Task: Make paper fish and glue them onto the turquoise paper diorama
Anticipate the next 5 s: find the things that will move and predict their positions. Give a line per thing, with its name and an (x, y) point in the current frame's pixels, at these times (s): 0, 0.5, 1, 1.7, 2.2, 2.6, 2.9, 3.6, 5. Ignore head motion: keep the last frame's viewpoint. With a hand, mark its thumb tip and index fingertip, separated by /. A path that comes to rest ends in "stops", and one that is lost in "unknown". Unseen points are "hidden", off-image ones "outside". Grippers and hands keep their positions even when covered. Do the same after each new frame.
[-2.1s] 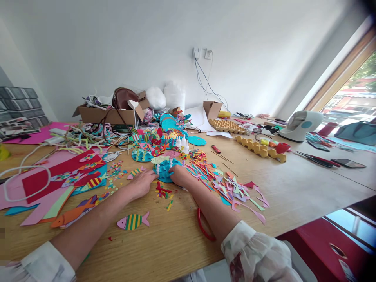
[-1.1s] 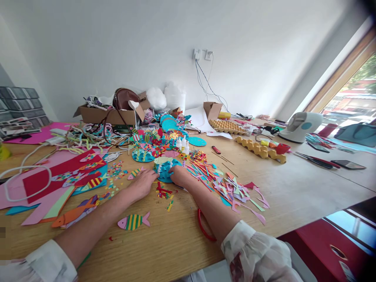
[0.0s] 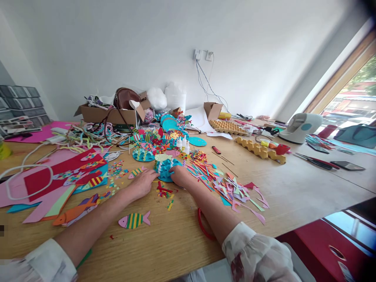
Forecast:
left hand: (149, 182)/(161, 177) (148, 181)/(161, 177) (151, 181)/(161, 178) (154, 181)/(161, 178) stops

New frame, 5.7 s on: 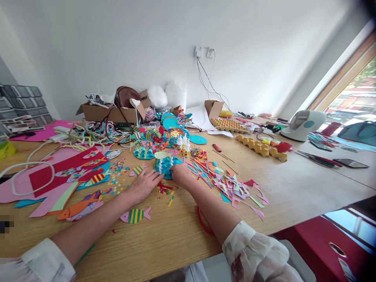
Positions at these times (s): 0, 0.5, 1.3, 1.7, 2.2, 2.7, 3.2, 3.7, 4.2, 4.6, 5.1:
left hand: (154, 181)/(163, 177) (155, 181)/(164, 177) (156, 179)/(165, 175) (155, 178)/(164, 175) (153, 180)/(164, 176) (152, 181)/(162, 177) (165, 185)/(171, 183) (165, 186)/(172, 184) (161, 184)/(169, 184) (163, 179)/(172, 178) (155, 175)/(163, 173)
right hand: (175, 173)/(171, 174) (175, 172)/(170, 173) (175, 173)/(170, 173) (176, 174)/(170, 173) (176, 173)/(169, 172) (176, 173)/(169, 172) (175, 173)/(170, 171) (176, 171)/(170, 169) (180, 169)/(176, 171) (175, 167)/(172, 166) (179, 171)/(175, 170)

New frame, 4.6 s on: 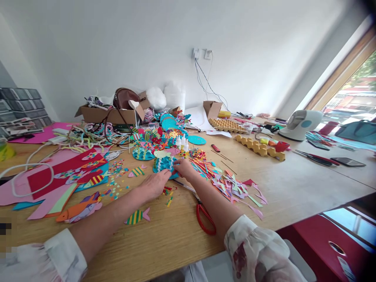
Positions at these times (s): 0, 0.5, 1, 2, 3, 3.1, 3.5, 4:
left hand: (162, 180)/(171, 179) (153, 175)/(162, 174) (152, 166)/(155, 163) (152, 178)/(161, 178) (149, 179)/(160, 177) stops
right hand: (174, 168)/(170, 167) (178, 172)/(173, 171) (164, 166)/(163, 163) (158, 169)/(158, 168) (159, 171)/(158, 170) (160, 172)/(158, 169) (177, 168)/(173, 169) (172, 166)/(170, 164)

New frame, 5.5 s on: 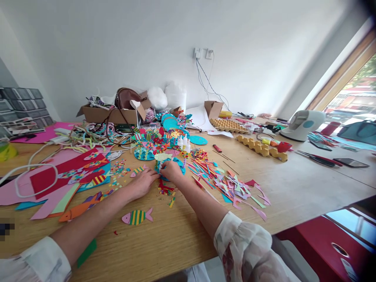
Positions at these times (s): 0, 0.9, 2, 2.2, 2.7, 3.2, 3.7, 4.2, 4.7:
left hand: (152, 180)/(163, 179) (148, 177)/(150, 172) (155, 186)/(152, 176) (151, 183)/(150, 175) (154, 182)/(164, 177) (155, 213)/(160, 219) (102, 230)/(118, 224) (123, 226)/(142, 213) (130, 225)/(147, 211)
right hand: (163, 171)/(160, 169) (164, 172)/(163, 169) (154, 183)/(154, 185) (155, 184)/(153, 186) (157, 186)/(153, 188) (166, 199)/(172, 211) (191, 223)/(184, 219) unknown

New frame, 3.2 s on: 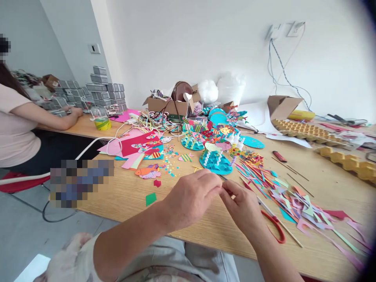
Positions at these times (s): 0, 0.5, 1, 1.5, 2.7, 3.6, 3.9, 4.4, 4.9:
pink paper fish with green and yellow stripes: (185, 192) (185, 192) (185, 192) (185, 192) (188, 189) (200, 172) (196, 165) (172, 155) (163, 155)
left hand: (220, 188)/(222, 195) (166, 188)/(174, 189) (175, 194)/(189, 190) (180, 195)/(194, 190) (184, 188)/(191, 182) (197, 172)/(197, 170) (186, 160)/(193, 166) (176, 152)/(177, 154) (167, 149)/(168, 152)
right hand: (218, 185)/(221, 198) (241, 216)/(232, 210) unknown

